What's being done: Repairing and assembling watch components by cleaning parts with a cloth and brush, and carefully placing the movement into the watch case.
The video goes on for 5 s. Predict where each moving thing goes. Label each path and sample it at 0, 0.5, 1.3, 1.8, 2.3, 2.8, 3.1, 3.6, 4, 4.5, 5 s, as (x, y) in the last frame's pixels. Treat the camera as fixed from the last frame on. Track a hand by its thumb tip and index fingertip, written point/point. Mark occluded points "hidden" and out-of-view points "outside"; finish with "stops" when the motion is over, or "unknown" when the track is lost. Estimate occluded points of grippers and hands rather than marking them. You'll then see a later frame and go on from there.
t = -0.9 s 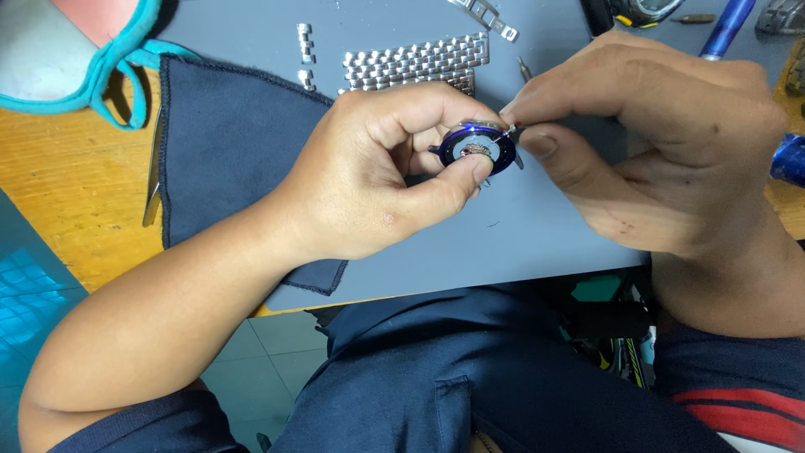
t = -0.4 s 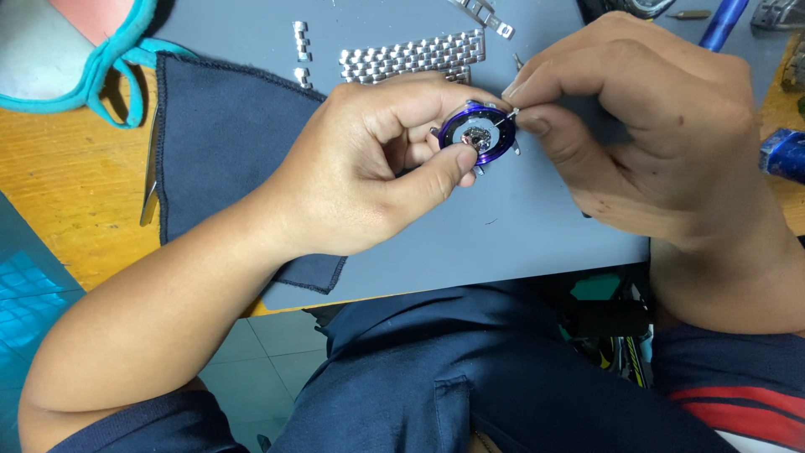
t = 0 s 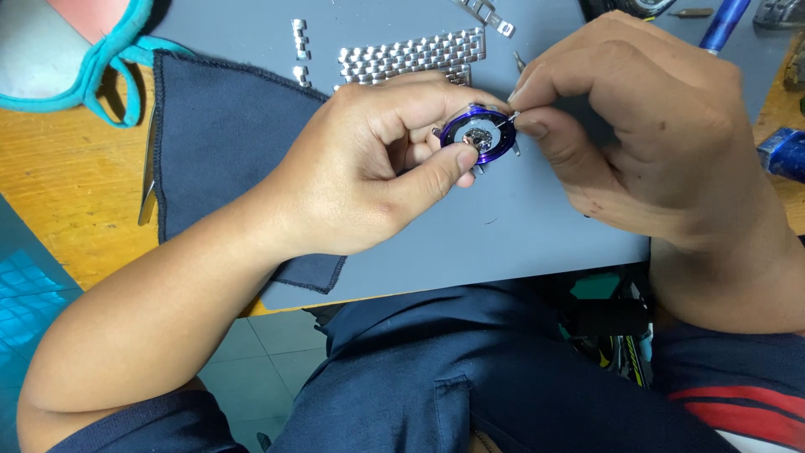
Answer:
blue-rimmed watch case with movement: (478, 135) (479, 145) (487, 124) (484, 117) (492, 145) (492, 150) (475, 139) (452, 115) (439, 112) (463, 112) (493, 144)
blue and silver marker pen: hidden hidden hidden hidden hidden hidden (679, 99) (695, 116) (710, 132) (732, 156) outside
blue marker cap: (724, 23) (724, 23) (724, 23) (724, 23) (724, 23) (724, 23) (724, 23) (679, 87) (576, 61) (582, 58) (582, 58)
left hand: (469, 160)/(504, 127) (476, 170)/(509, 140) (483, 151)/(515, 112) (479, 146)/(517, 87) (486, 171)/(524, 131) (485, 176)/(521, 141) (475, 165)/(498, 149) (447, 140)/(487, 100) (438, 131)/(473, 87) (470, 132)/(497, 80) (503, 168)/(522, 118)
right hand: (505, 113)/(531, 105) (490, 122)/(528, 127) (546, 108)/(541, 102) (562, 110)/(533, 102) (509, 127)/(529, 116) (606, 81)/(592, 75) (712, 47)/(749, 29) (672, 107)/(669, 90) (584, 80)/(597, 61) outside/(727, 47) (778, 44)/outside

